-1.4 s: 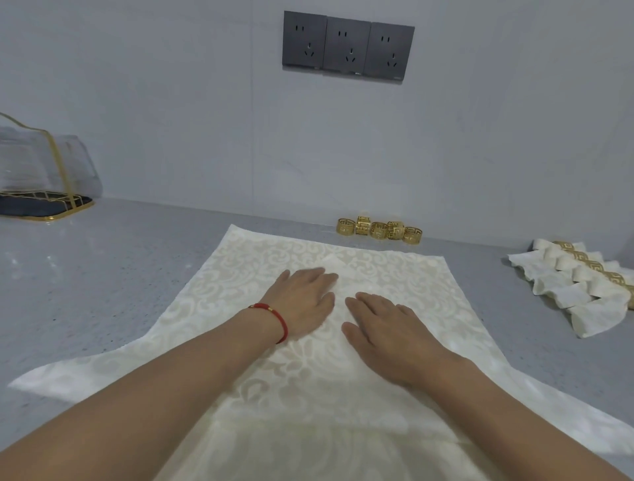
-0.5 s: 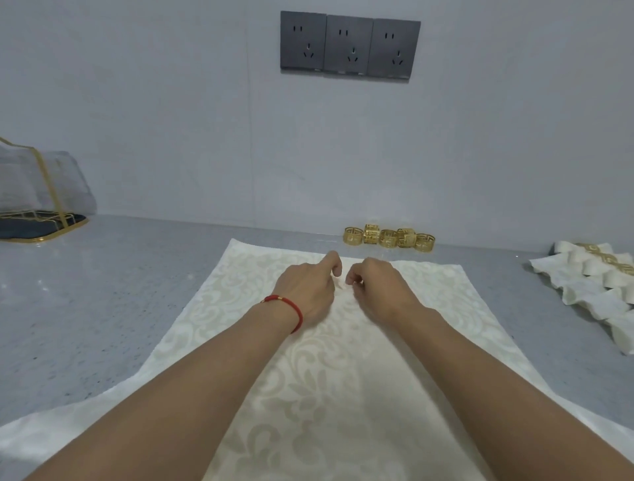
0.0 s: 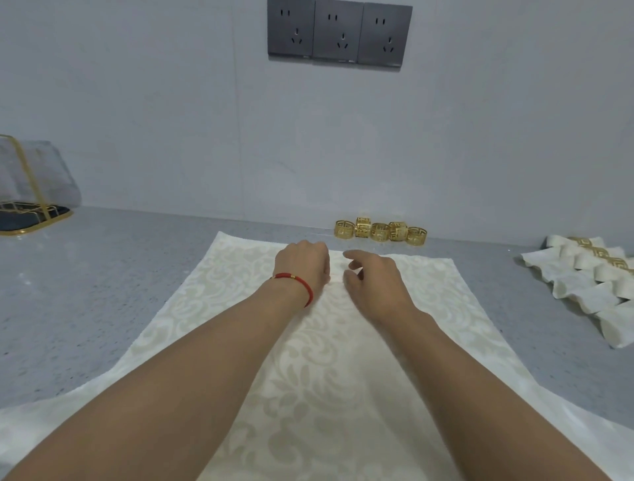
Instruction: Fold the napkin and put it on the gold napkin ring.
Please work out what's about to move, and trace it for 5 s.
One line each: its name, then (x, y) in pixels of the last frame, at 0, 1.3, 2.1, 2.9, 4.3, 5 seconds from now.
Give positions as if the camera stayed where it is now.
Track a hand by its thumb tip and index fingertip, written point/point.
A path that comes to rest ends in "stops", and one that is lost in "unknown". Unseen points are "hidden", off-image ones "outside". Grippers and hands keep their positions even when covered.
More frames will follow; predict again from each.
cream patterned napkin: (332, 377) (326, 379) (326, 380) (334, 373) (338, 356) (339, 350)
left hand: (324, 271)/(323, 271) (298, 285)/(317, 286) (295, 291)/(312, 295) (292, 293)/(308, 297) (293, 299)/(299, 301) (289, 300)/(296, 306)
right hand: (353, 273)/(345, 257) (359, 291)/(344, 291) (362, 292)/(352, 291) (383, 301)/(366, 298) (395, 313)/(385, 314) (396, 315)/(388, 316)

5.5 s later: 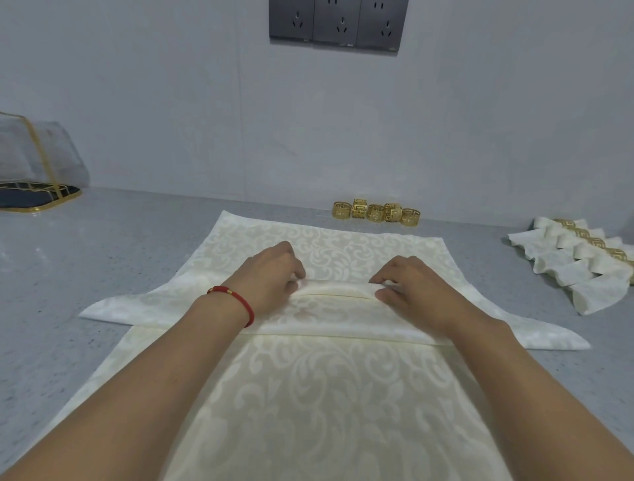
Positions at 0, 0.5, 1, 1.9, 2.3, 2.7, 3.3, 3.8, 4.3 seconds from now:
cream patterned napkin: (337, 307) (340, 304) (342, 311) (339, 323) (318, 320) (322, 318) (340, 335) (379, 321) (377, 326)
left hand: (292, 277)/(304, 277) (295, 282)/(304, 290) (291, 293)/(306, 295) (300, 329)/(308, 329) (312, 337)/(315, 309) (310, 310)/(306, 303) (296, 309)/(317, 323) (337, 318)/(326, 319) (339, 328)/(319, 317)
right hand: (380, 289)/(370, 287) (384, 284)/(377, 287) (391, 304)/(377, 300) (400, 332)/(378, 326) (317, 304)/(319, 270) (319, 305)/(324, 270) (320, 312)/(328, 267) (373, 301)/(367, 298) (387, 310)/(401, 291)

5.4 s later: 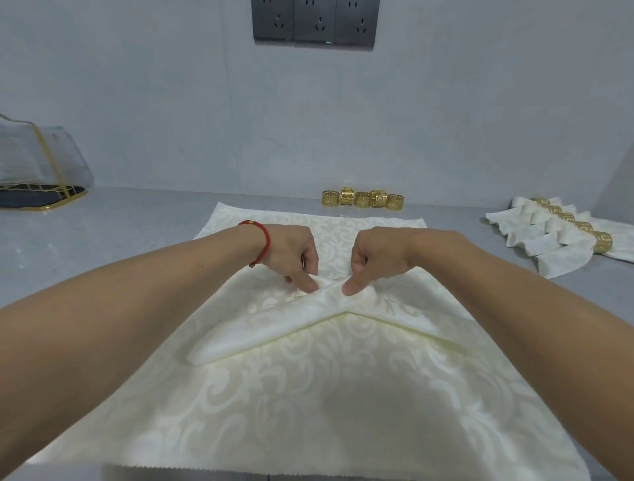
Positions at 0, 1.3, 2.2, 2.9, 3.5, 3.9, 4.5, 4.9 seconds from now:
cream patterned napkin: (335, 300) (342, 288) (314, 239) (320, 231) (329, 227) (342, 237) (339, 233) (352, 240)
gold napkin ring: (395, 202) (395, 202) (389, 199) (412, 195) (411, 240) (389, 247) (401, 243) (368, 236)
left hand: (317, 290)/(309, 287) (338, 288)/(335, 271) (301, 242)/(294, 237) (295, 247)/(292, 236) (301, 242)/(296, 235) (313, 248)/(310, 238) (315, 244)/(305, 238) (328, 255)/(331, 246)
right hand: (339, 290)/(367, 283) (355, 280)/(339, 276) (387, 201)/(389, 202) (412, 195)/(418, 198) (410, 240)/(422, 228) (388, 264)/(390, 238) (398, 254)/(404, 233) (365, 247)/(374, 226)

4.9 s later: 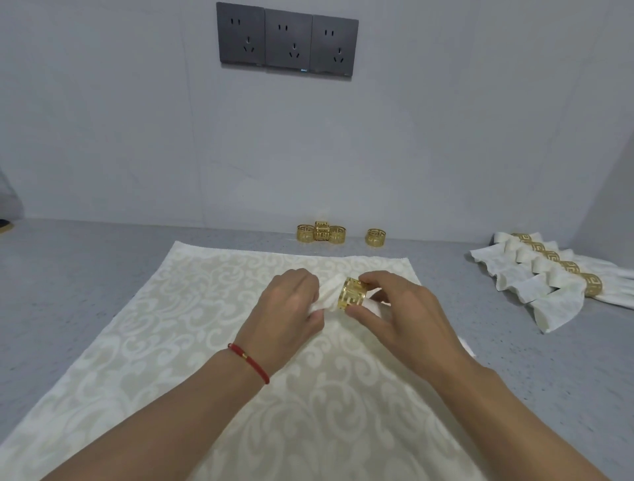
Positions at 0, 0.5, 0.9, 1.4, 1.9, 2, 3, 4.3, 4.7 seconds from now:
cream patterned napkin: (332, 296) (334, 284) (345, 292) (346, 300) (332, 322) (334, 318) (341, 311) (408, 307) (548, 336)
gold napkin ring: (352, 295) (356, 284) (369, 295) (368, 298) (344, 299) (342, 298) (355, 297) (461, 302) (613, 331)
left hand: (304, 313)/(307, 305) (309, 301)/(308, 292) (307, 302)/(316, 302) (333, 316)/(330, 290) (351, 299)/(352, 285) (350, 296)/(348, 283) (334, 289)/(328, 287) (434, 290)/(424, 272) (575, 330)/(558, 325)
right hand: (348, 306)/(357, 279) (373, 274)/(363, 294) (366, 288)/(365, 294) (365, 297)/(366, 301) (355, 295)/(357, 295) (358, 293)/(360, 292) (374, 272)/(389, 292) (486, 295)/(474, 304) (629, 321)/outside

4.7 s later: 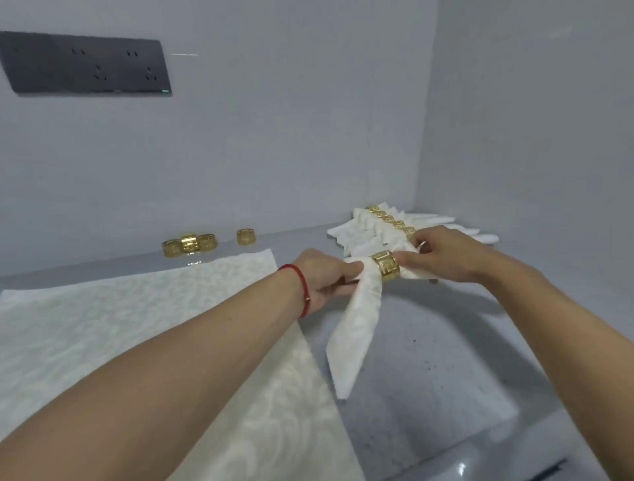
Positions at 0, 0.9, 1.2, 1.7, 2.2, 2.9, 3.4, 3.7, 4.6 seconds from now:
cream patterned napkin: (374, 283) (409, 254) (424, 255) stops
cream patterned napkin: (158, 357) (158, 357) (158, 357) (158, 357) (162, 372) (188, 373) (183, 374) (190, 365) (207, 370)
gold napkin ring: (385, 265) (424, 243) (424, 244) (424, 244) (424, 244) (424, 244) (424, 244) hidden hidden
left hand: (363, 272)/(359, 271) (399, 233)/(391, 229) (356, 251)/(362, 238) (155, 391)/(176, 384) (72, 466)/(100, 472) outside (33, 350)/(1, 378) (73, 312)/(65, 310) (160, 301)/(159, 300)
right hand: (392, 255)/(415, 264) (447, 248)/(447, 234) (416, 267)/(415, 261) outside/(204, 454) (218, 398)/(215, 370) outside/(187, 445) (169, 293)/(215, 292) (170, 290)/(178, 281) (173, 262)/(182, 268)

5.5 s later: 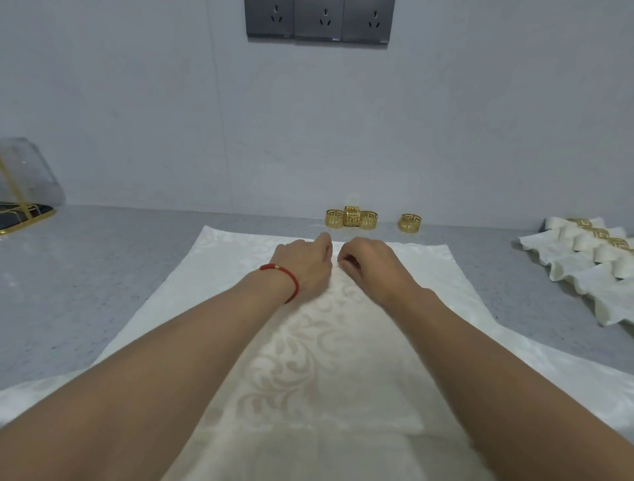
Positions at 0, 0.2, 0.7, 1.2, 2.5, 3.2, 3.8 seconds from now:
cream patterned napkin: (332, 352) (332, 353) (339, 357) (335, 354) (342, 356) stops
left hand: (320, 256)/(323, 256) (311, 244)/(320, 236) (326, 251)/(328, 252) (318, 254)/(325, 249) (305, 275)/(323, 278) (299, 281)/(312, 278) (300, 276)/(309, 275)
right hand: (350, 260)/(348, 269) (356, 264)/(343, 270) (351, 260)/(348, 262) (356, 260)/(352, 269) (383, 280)/(362, 283) (385, 283)/(375, 283) (391, 288)/(389, 294)

